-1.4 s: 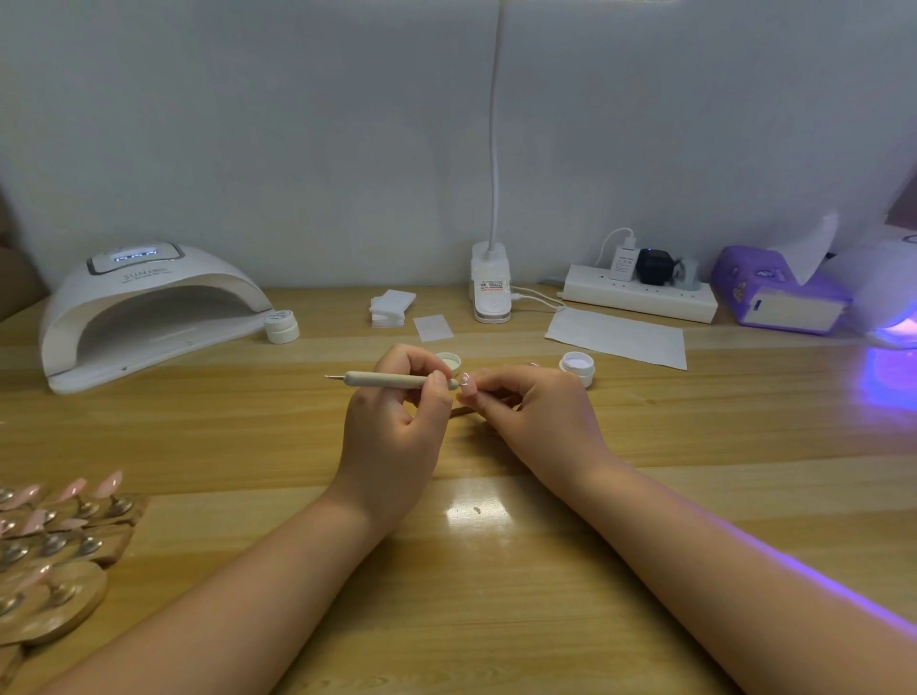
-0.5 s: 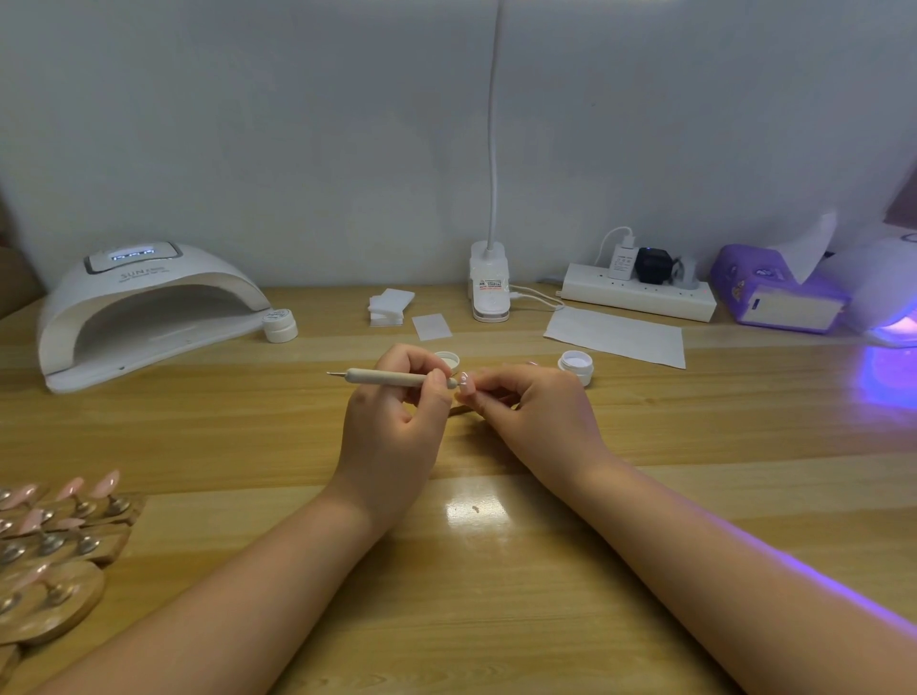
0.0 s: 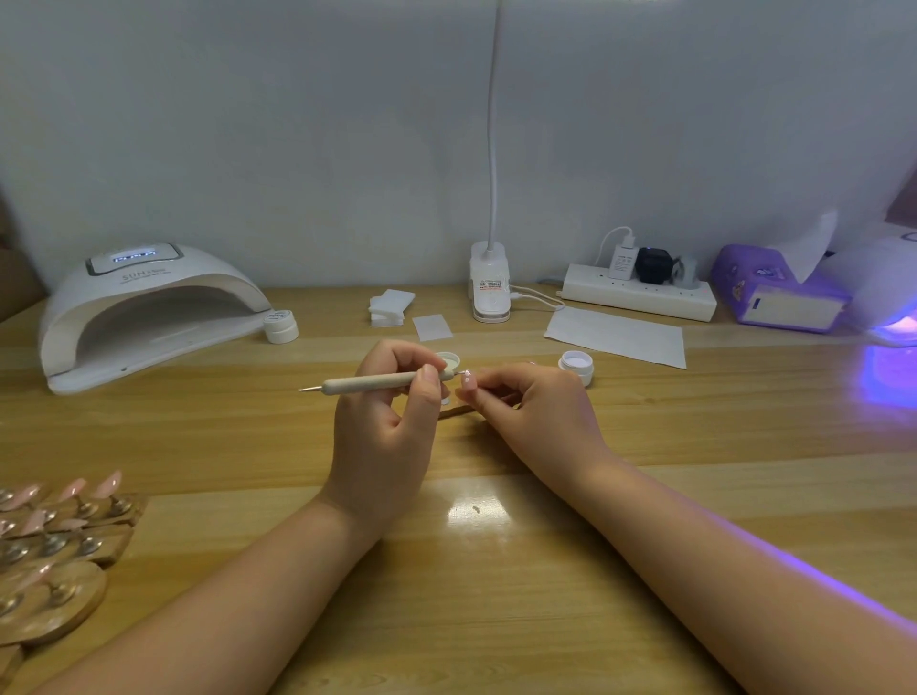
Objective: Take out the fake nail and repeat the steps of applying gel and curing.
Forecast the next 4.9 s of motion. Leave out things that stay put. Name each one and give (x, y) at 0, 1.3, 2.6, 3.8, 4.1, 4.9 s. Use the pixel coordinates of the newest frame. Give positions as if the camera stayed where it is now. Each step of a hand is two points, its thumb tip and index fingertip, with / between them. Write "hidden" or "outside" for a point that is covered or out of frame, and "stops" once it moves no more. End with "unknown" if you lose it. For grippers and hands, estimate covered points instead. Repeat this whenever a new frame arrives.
cream dotting tool: (384, 381) (375, 372) (390, 363) (389, 365) stops
pink fake nail on metal holder: (468, 381) (472, 376) (469, 375) (468, 375) (470, 375) (441, 404)
left hand: (433, 363)/(446, 367) (427, 349)/(437, 358) (438, 352)/(443, 369) (436, 351)/(445, 367) (436, 353)/(445, 368) (409, 353)/(422, 351)
right hand: (466, 390)/(459, 382) (469, 380)/(464, 375) (470, 378)/(463, 367) (469, 380)/(462, 369) (468, 379)/(460, 371) (443, 398)/(439, 402)

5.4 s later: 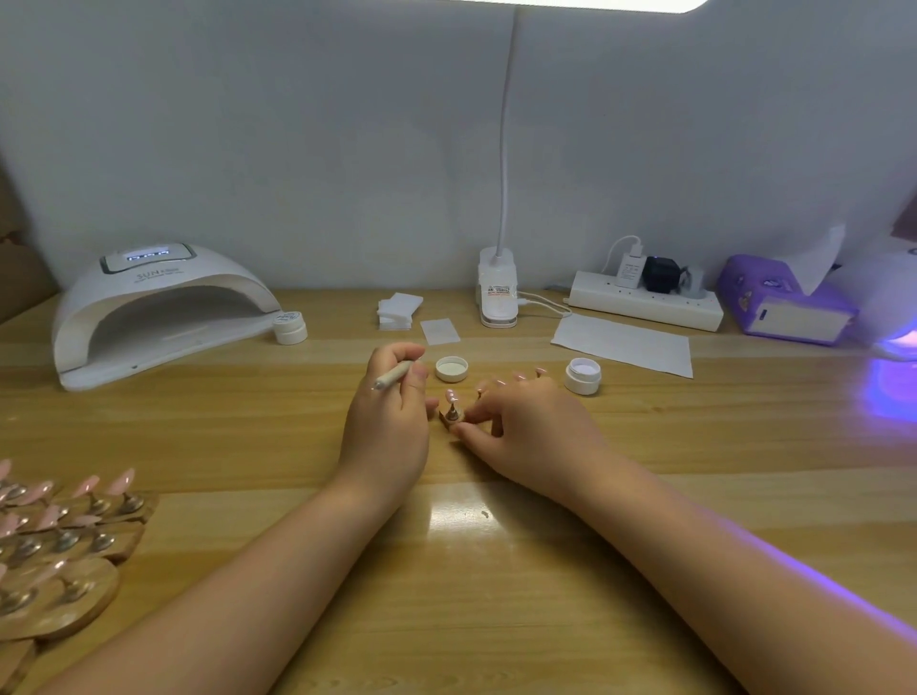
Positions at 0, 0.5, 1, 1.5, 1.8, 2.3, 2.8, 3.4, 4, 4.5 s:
cream dotting tool: (397, 373) (381, 370) (386, 364) (412, 318) (425, 325) (420, 321) (385, 295) (400, 330) (406, 347) (418, 344)
open white gel jar: (583, 375) (583, 375) (588, 359) (512, 348) (505, 360) (503, 367) (500, 366) (500, 358) stops
left hand: (415, 354)/(427, 348) (407, 349)/(419, 341) (425, 341)/(441, 336) (458, 311)/(464, 325) (473, 325)/(476, 341) (466, 318)/(472, 334) (420, 272)/(433, 306) (428, 300)/(443, 328) (431, 325)/(439, 344) (423, 328)/(433, 341)
right hand: (453, 415)/(455, 413) (566, 387)/(605, 319) (565, 367)/(598, 305) (490, 380)/(508, 284) (481, 395)/(495, 295) (478, 398)/(494, 301) (473, 396)/(497, 296) (471, 386)/(512, 288) (473, 377)/(520, 282) (475, 381)/(521, 287)

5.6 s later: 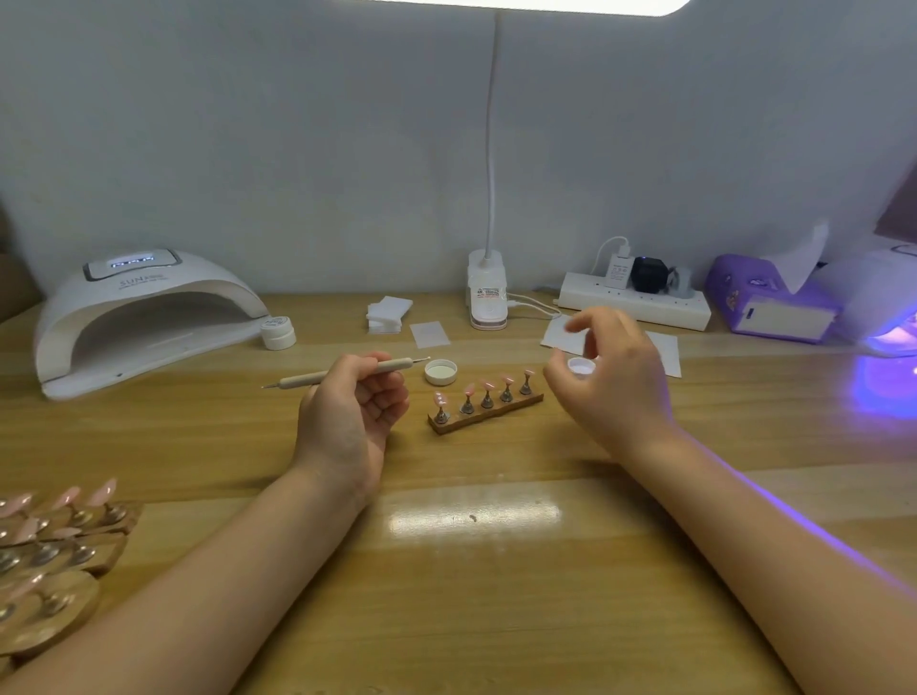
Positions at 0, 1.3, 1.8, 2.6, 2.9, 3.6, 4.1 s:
cream dotting tool: (348, 374) (360, 361) (401, 388) (405, 388) (405, 387) (407, 386) (397, 383)
left hand: (373, 359)/(389, 355) (401, 348)/(416, 349) (448, 373)/(460, 372) (448, 376)/(459, 376) (447, 377)/(458, 376) (447, 377)/(458, 375) (440, 367)/(454, 369)
right hand: (553, 352)/(564, 332) (474, 391)/(469, 390) stops

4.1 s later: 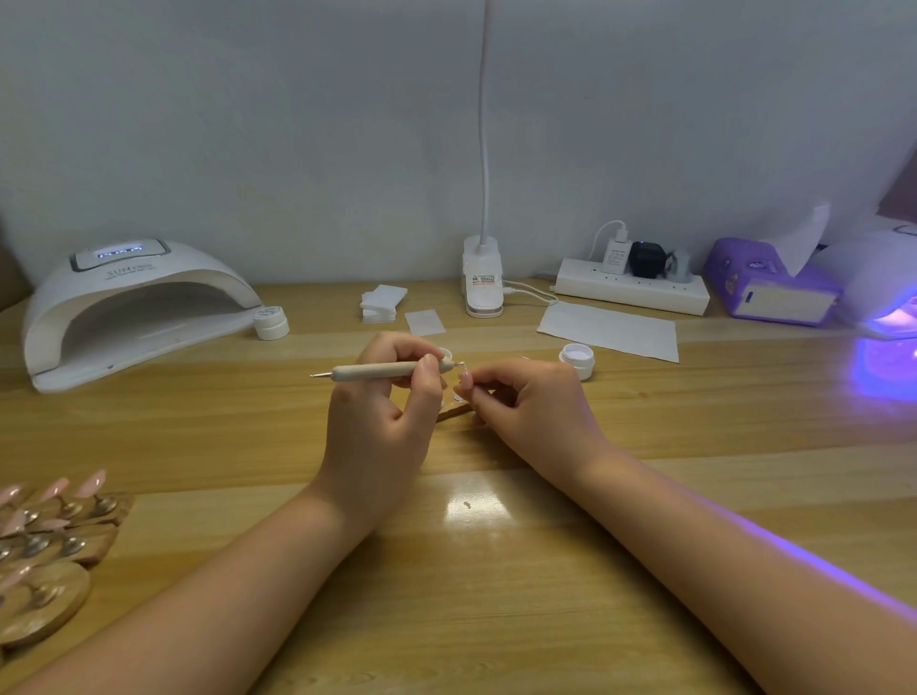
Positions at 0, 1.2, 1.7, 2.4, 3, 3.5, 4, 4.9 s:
cream dotting tool: (388, 370) (395, 372) (396, 372) (390, 373) (399, 374) (396, 374) (364, 359) (404, 383)
left hand: (431, 353)/(446, 355) (439, 363)/(453, 367) (439, 362)/(453, 365) (438, 357)/(450, 361) (438, 368)/(452, 370) (438, 364)/(452, 367) (407, 335)/(418, 327) (412, 369)/(424, 342)

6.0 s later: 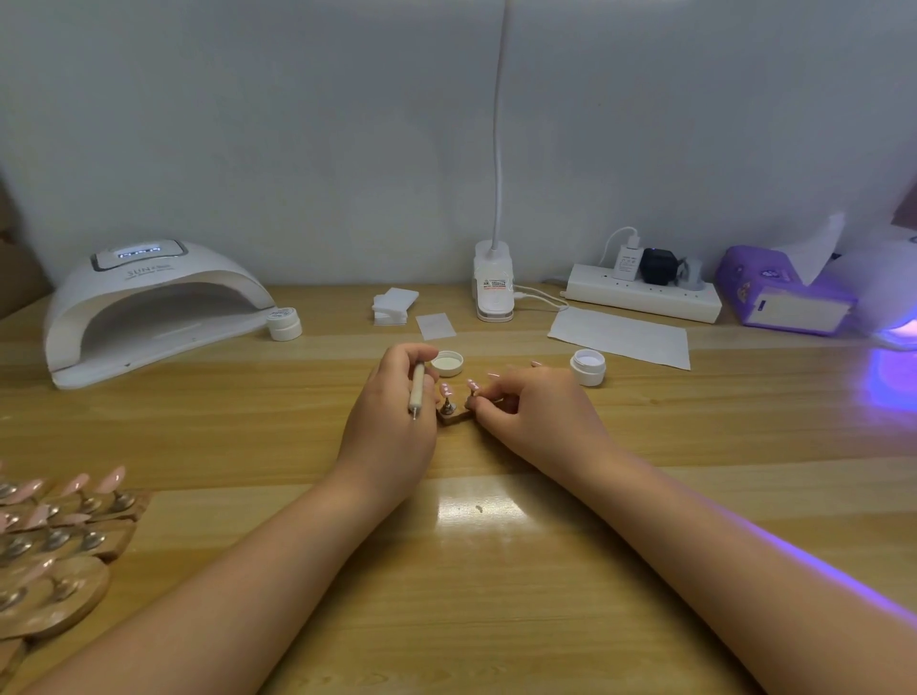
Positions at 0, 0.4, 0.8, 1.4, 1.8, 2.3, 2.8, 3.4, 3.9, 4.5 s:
cream dotting tool: (417, 387) (418, 386) (412, 386) (410, 385) (397, 372) (389, 296) (409, 319) (402, 310) (360, 272) (378, 321)
open white gel jar: (587, 367) (587, 367) (587, 367) (587, 367) (586, 365) (504, 351) (482, 369) (483, 372) (482, 370) (480, 353)
left hand: (428, 370)/(438, 350) (429, 371)/(437, 350) (422, 369)/(434, 350) (421, 366)/(433, 347) (413, 355)/(426, 339) (429, 299)/(449, 294) (442, 325)/(458, 330) (437, 311)/(453, 316) (396, 264)/(420, 270) (394, 306)/(419, 321)
right hand: (475, 393)/(474, 398) (475, 383)/(480, 393) (470, 388)/(503, 409) (576, 374)/(599, 307) (570, 375)/(591, 316) (490, 379)/(497, 292) (467, 399)/(474, 309) (469, 400)/(473, 310) (465, 398)/(478, 303) (461, 384)/(493, 283)

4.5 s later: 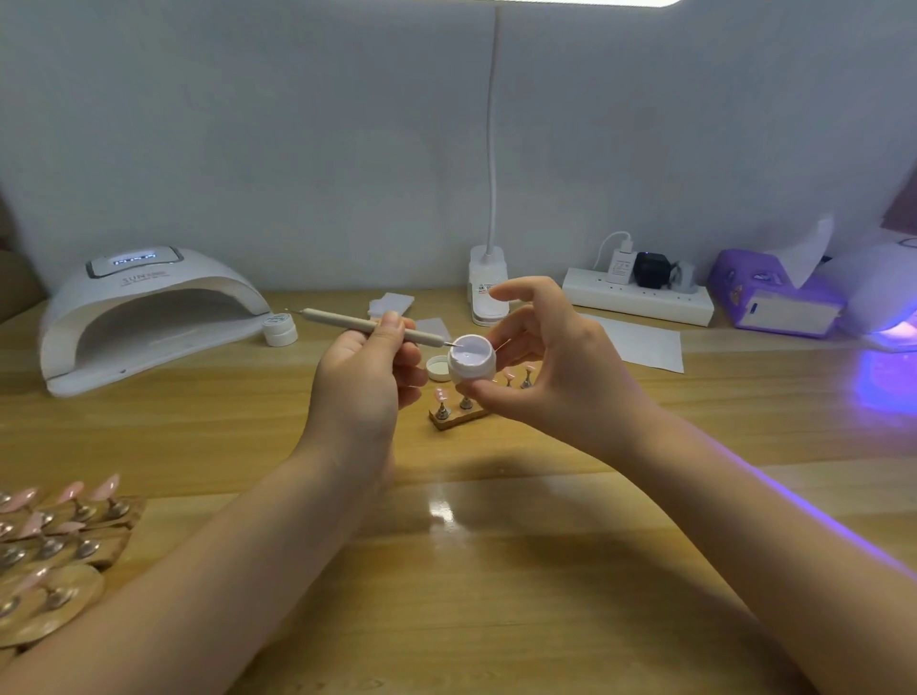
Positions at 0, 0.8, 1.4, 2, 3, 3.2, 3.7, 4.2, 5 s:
cream dotting tool: (372, 327) (364, 329) (361, 318) (372, 364) (375, 368) (382, 371) (375, 364) (401, 380) (408, 383)
open white gel jar: (473, 358) (473, 353) (526, 318) (575, 368) stops
pink fake nail on metal holder: (489, 390) (489, 390) (489, 390) (489, 390) (490, 388) (488, 391) (499, 374) (478, 375) (476, 381)
left hand: (389, 312)/(413, 326) (382, 315)/(411, 324) (379, 308)/(405, 305) (411, 354)/(423, 350) (414, 354)/(423, 352) (420, 356)/(429, 356) (419, 345)/(425, 342) (450, 360)/(456, 358) (453, 366)/(459, 366)
right hand: (456, 389)/(487, 288) (458, 379)/(492, 289) (506, 336)/(553, 272) (561, 375)/(595, 329) (488, 387)/(483, 384) (488, 391)/(482, 388) (496, 383)/(499, 385) (478, 385)/(476, 381) (476, 388)/(473, 385)

